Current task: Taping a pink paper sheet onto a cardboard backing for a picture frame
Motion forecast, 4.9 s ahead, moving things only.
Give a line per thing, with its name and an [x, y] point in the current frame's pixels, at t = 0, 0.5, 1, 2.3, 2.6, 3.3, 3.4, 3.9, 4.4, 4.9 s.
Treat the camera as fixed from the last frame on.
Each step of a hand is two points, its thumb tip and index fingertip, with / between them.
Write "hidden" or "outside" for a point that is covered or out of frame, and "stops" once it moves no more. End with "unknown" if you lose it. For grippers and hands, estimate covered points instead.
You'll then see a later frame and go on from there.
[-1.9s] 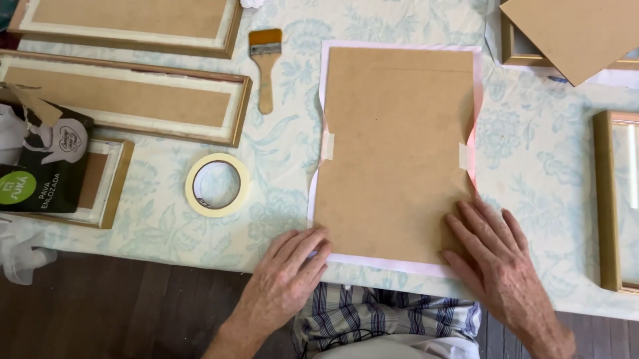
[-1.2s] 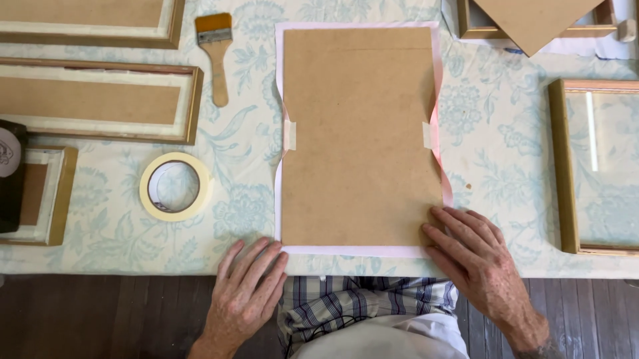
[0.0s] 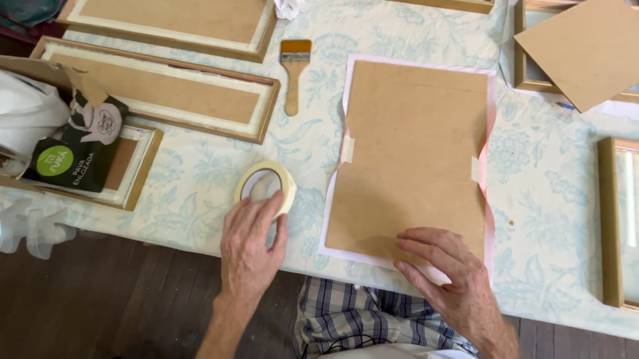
roll of masking tape: [265, 190] [273, 192] [303, 208] [418, 209] [427, 228] [429, 226] [417, 224] [416, 228] [446, 237] [420, 244]
short strip of masking tape: hidden hidden hidden hidden hidden hidden [455, 218] [467, 221] [504, 248] [525, 306]
left hand: [282, 215]/[277, 193] [295, 220]/[293, 199] [325, 240]/[324, 222] [431, 243]/[444, 228] [433, 267]/[431, 231] [435, 260]/[442, 202] [430, 252]/[444, 196] [443, 239]/[447, 233] [478, 244]/[471, 248] [456, 244]/[442, 228]

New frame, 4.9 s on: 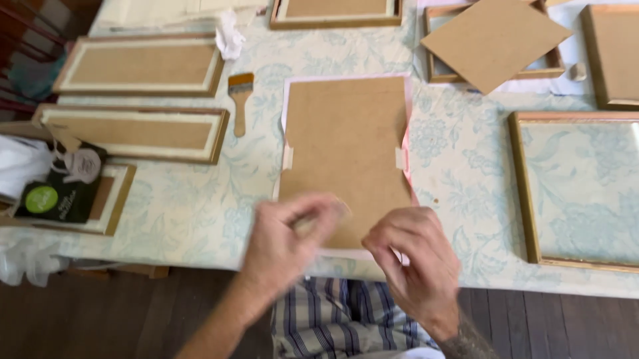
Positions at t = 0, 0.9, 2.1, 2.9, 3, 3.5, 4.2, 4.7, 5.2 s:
roll of masking tape: [315, 217] [218, 208] stops
short strip of masking tape: [397, 254] [340, 279] [337, 271] [341, 272] [342, 272] [339, 270] [338, 266] stops
left hand: [341, 212]/[342, 205] [336, 297]/[323, 273] [317, 277]/[324, 274] [320, 274]/[328, 273] [325, 270]/[325, 269] [318, 255]/[321, 255] [331, 254]/[325, 252] stops
right hand: [367, 239]/[373, 236] [350, 289]/[349, 285] [359, 288]/[349, 277] [359, 284]/[352, 275] [359, 283]/[351, 274] [356, 280]/[348, 269] [354, 276]/[346, 266] [356, 273]/[347, 261] [357, 270]/[347, 258]

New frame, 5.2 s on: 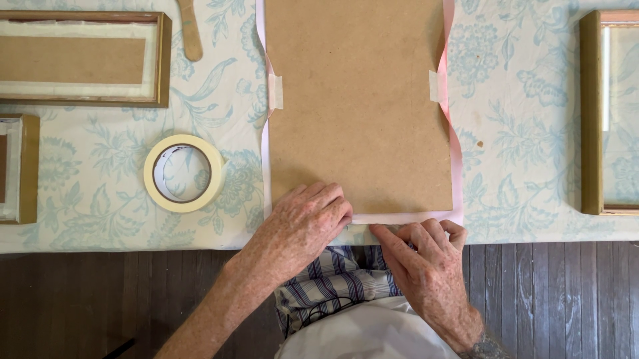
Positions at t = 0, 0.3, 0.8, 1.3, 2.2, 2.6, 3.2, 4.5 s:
left hand: [346, 213]/[336, 219] [345, 221]/[336, 222] [344, 235]/[356, 220] [343, 235]/[357, 219] [362, 252]/[360, 220] [363, 250]/[356, 221] [357, 230]/[352, 224] [350, 220]/[351, 217]

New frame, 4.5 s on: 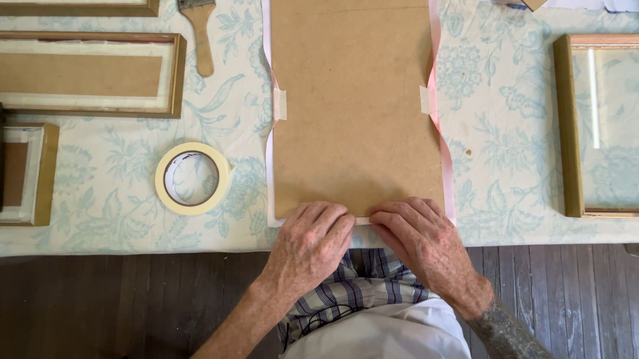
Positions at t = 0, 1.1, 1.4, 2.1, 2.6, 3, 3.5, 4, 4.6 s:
short strip of masking tape: [362, 222] [361, 207] [360, 207] [361, 203] [361, 202] [360, 203] [360, 202] [361, 202] [365, 203]
left hand: [348, 222]/[349, 220] [355, 208]/[344, 212] [354, 204]/[343, 209] [352, 201]/[339, 207] [352, 201]/[337, 203] [355, 203]/[338, 202] [349, 203]/[339, 201] [355, 210]/[340, 200] [370, 215]/[354, 186]
right hand: [374, 227]/[374, 217] [367, 211]/[378, 210] [368, 208]/[382, 208] [369, 204]/[380, 199] [365, 205]/[379, 200] [363, 204]/[383, 201] [367, 205]/[381, 201] [367, 205]/[383, 209] [364, 206]/[385, 208]

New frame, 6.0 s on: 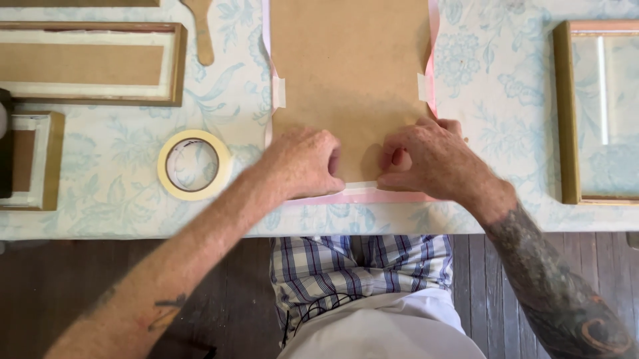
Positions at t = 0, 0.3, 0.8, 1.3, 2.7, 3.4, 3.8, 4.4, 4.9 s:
left hand: [337, 187]/[328, 177] [372, 234]/[359, 190] [373, 245]/[358, 191] [368, 255]/[358, 193] [354, 264]/[383, 240] [357, 258]/[376, 220] [367, 249]/[369, 218] [365, 233]/[354, 215] [349, 239]/[348, 217]
right hand: [374, 187]/[387, 178] [378, 217]/[363, 177] [381, 220]/[369, 175] [382, 225]/[366, 187] outside outside outside outside outside

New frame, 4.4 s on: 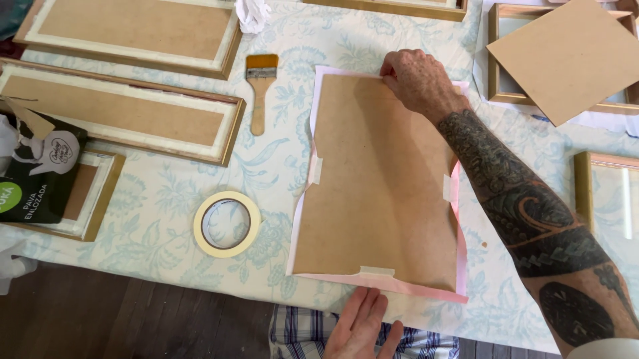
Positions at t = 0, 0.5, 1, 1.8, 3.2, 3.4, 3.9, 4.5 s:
cardboard backing with pink paper: [383, 177] [386, 181] [388, 160] [405, 138] [391, 184] stops
short strip of masking tape: [376, 271] [376, 271] [364, 273] hidden [394, 102] stops
left hand: [376, 317]/[366, 291] [360, 320]/[360, 293] [364, 318]/[343, 274] [330, 61]/[302, 45] [319, 229]/[323, 212] [312, 276]/[320, 254] [330, 304]/[322, 267] [249, 248]/[245, 222]
right hand: [386, 77]/[388, 76] [397, 75]/[397, 74] [444, 13]/[440, 7] [493, 249]/[505, 213] [424, 345]/[420, 320] [419, 310]/[421, 269] [423, 304]/[423, 269] [399, 289]/[394, 263]

